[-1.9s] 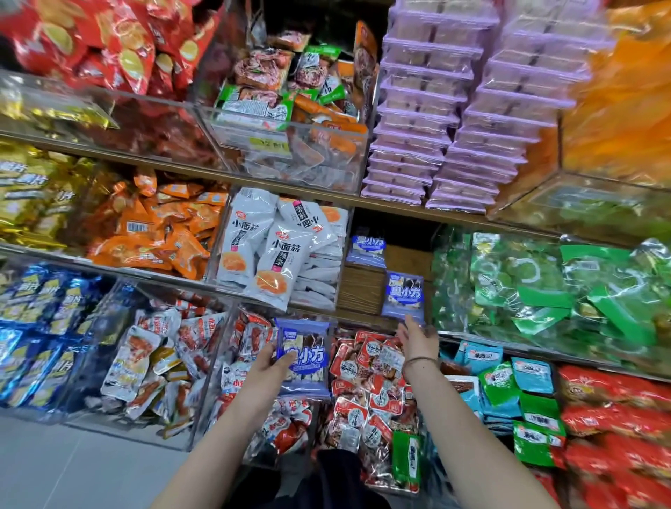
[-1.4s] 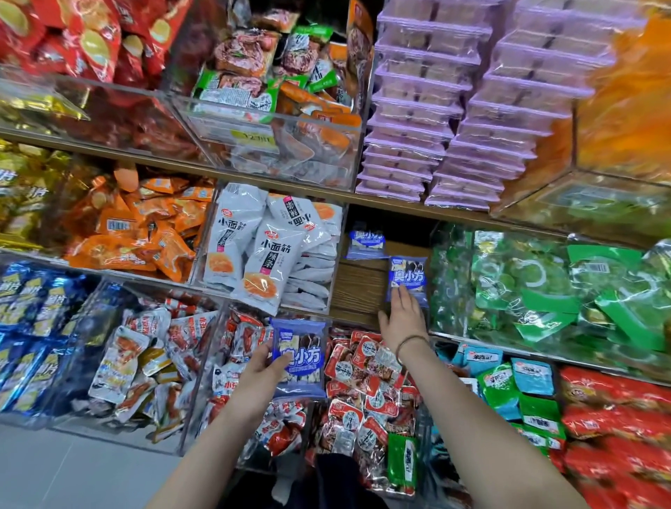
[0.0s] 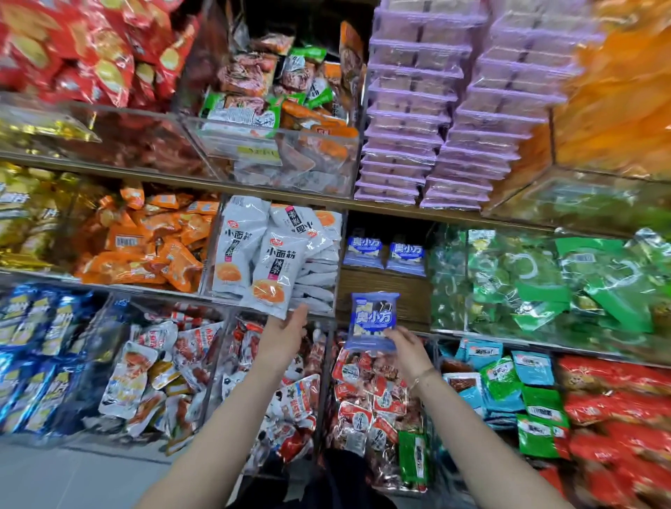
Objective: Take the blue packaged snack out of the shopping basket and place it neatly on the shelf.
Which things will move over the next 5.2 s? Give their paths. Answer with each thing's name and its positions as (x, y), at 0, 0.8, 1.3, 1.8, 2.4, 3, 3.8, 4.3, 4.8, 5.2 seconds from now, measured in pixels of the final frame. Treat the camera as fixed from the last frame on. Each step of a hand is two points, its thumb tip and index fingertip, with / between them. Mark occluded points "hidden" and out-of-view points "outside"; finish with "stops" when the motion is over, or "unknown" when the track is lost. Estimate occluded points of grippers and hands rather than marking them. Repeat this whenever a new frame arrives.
small stack of blue snack packets: (373, 320) (359, 294) stops
left hand: (304, 301)/(296, 306) (307, 302)/(306, 313) (335, 432)/(335, 434) outside outside outside outside outside outside outside
right hand: (381, 332)/(378, 334) (370, 316)/(376, 301) (435, 454)/(426, 454) outside outside outside outside outside outside outside

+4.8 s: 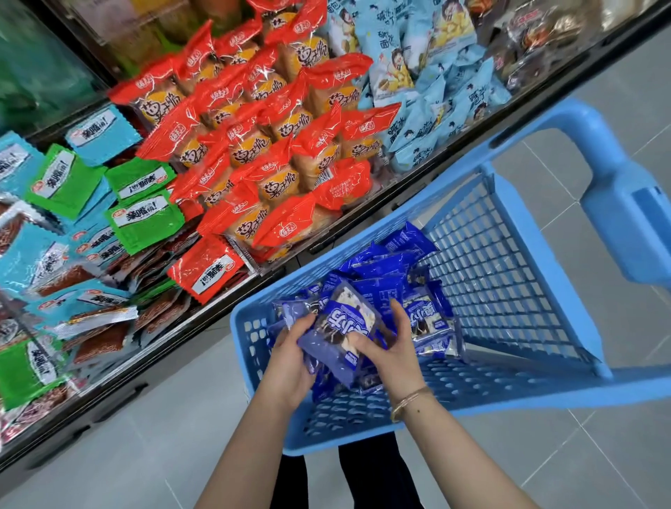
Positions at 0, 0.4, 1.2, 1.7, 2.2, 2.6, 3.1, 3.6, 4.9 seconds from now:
bunch of blue snack packets: (302, 331) (318, 322) (326, 331) (356, 383) (307, 353) (292, 366) (149, 497) outside outside
blue snack packet: (341, 331) (392, 313) (374, 386) (354, 352) hidden hidden hidden hidden hidden
blue snack packet: (426, 318) (426, 318) (426, 318) (426, 318) (421, 312) (441, 322) (439, 338) (171, 491) outside
left hand: (315, 316)/(327, 310) (306, 311)/(302, 306) (312, 307)/(303, 301) (369, 373)/(356, 343) (315, 348)/(301, 340) (302, 364)/(296, 352) (151, 486)/(148, 474) outside outside
right hand: (349, 337)/(369, 306) (390, 314)/(401, 307) (383, 385)/(369, 361) (346, 342)/(354, 314) (416, 325)/(419, 326) (426, 338)/(435, 332) (457, 302)/(428, 309) (198, 492)/(176, 486) outside

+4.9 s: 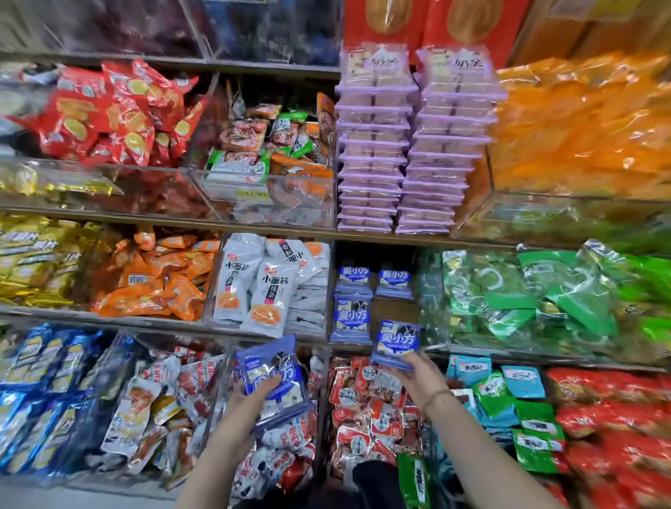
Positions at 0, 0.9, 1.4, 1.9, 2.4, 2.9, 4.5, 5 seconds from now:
bunch of blue snack packets: (273, 382) (279, 386) (321, 383) (331, 386) (296, 384) (290, 380) (393, 279) (391, 276)
blue snack packet: hidden hidden (321, 375) (338, 372) (376, 288) (355, 275) stops
blue snack packet: (396, 343) (397, 322) stops
left hand: (284, 373)/(251, 369) (285, 375)/(255, 377) (334, 374)/(296, 360) (337, 373)/(310, 360) (294, 389)/(288, 376) (289, 389)/(288, 372) (342, 315)/(331, 285) (339, 312)/(329, 287)
right hand: (398, 357)/(403, 353) (395, 350)/(395, 348) (332, 397)/(343, 393) (354, 391)/(357, 388) (381, 306)/(388, 311) (368, 287)/(368, 283) (394, 285)/(397, 292) (398, 293)/(398, 287)

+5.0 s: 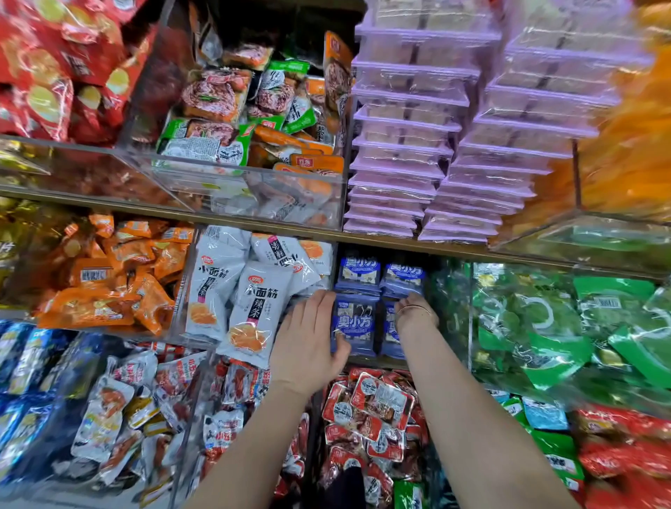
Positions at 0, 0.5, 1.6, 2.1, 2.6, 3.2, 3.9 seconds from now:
left hand: (339, 334)/(328, 299) (339, 338)/(327, 300) outside outside outside outside outside
right hand: (410, 299)/(410, 294) (407, 306)/(399, 304) outside outside outside outside outside

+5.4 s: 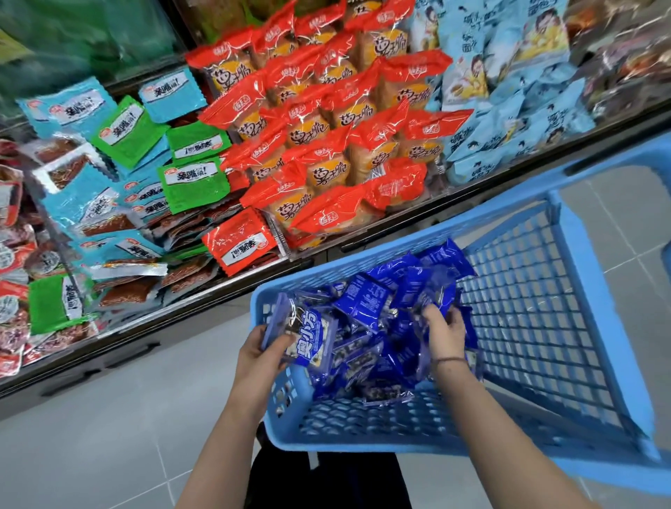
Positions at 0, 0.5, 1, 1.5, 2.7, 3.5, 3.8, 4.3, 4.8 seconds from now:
bunch of blue snack packets: (301, 333) (322, 336) (343, 385) (276, 379) outside outside outside outside outside
blue snack packet: (435, 299) (381, 335) (350, 369) (275, 373) outside outside outside outside outside
blue snack packet: hidden hidden hidden (438, 355) (344, 396) outside outside outside outside
left hand: (293, 336)/(290, 328) (311, 307)/(296, 311) (343, 319)/(351, 324) (290, 370)/(283, 351) outside outside outside outside outside
right hand: (423, 309)/(434, 307) (390, 355)/(386, 327) (345, 355)/(364, 330) (444, 362)/(453, 336) (367, 412)/(366, 395) outside outside outside outside

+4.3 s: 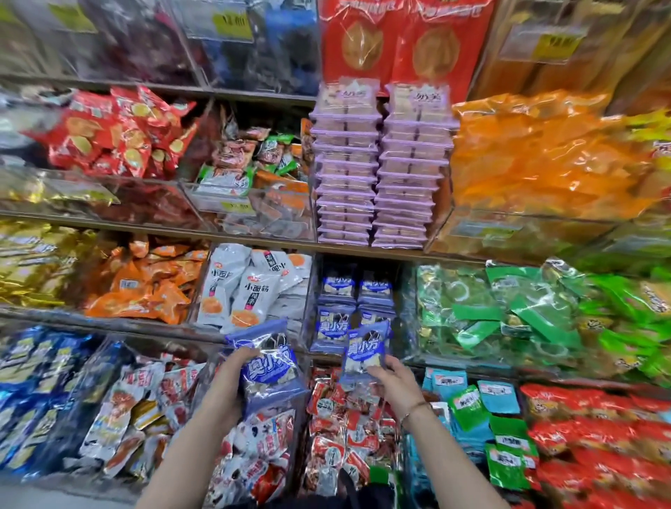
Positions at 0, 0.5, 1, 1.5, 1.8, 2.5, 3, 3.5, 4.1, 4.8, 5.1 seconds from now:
bunch of blue snack packets: (267, 364) (239, 351) (241, 354) (278, 363) (292, 361) (277, 361) (276, 361) (319, 339) (336, 318) (335, 324) (333, 325)
blue snack packet: (267, 361) (239, 348) (241, 351) (279, 360) (294, 355) (374, 287) stops
blue snack packet: (366, 352) (338, 284) stops
left hand: (261, 351)/(269, 356) (233, 339)/(236, 339) (233, 343)/(237, 340) (275, 348)/(278, 349) (291, 337)/(288, 340) (258, 337)/(265, 338) (255, 334)/(252, 343) (309, 313)/(308, 329) (307, 314)/(297, 319) stops
right hand: (366, 368)/(371, 361) (343, 293)/(349, 290) (346, 300)/(351, 300) (292, 369)/(299, 372) (310, 364)/(313, 375) (383, 292)/(383, 299) (371, 294)/(378, 303) (326, 358)/(326, 360) (343, 328)/(343, 335) (340, 336)/(355, 328) (339, 344)/(343, 312)

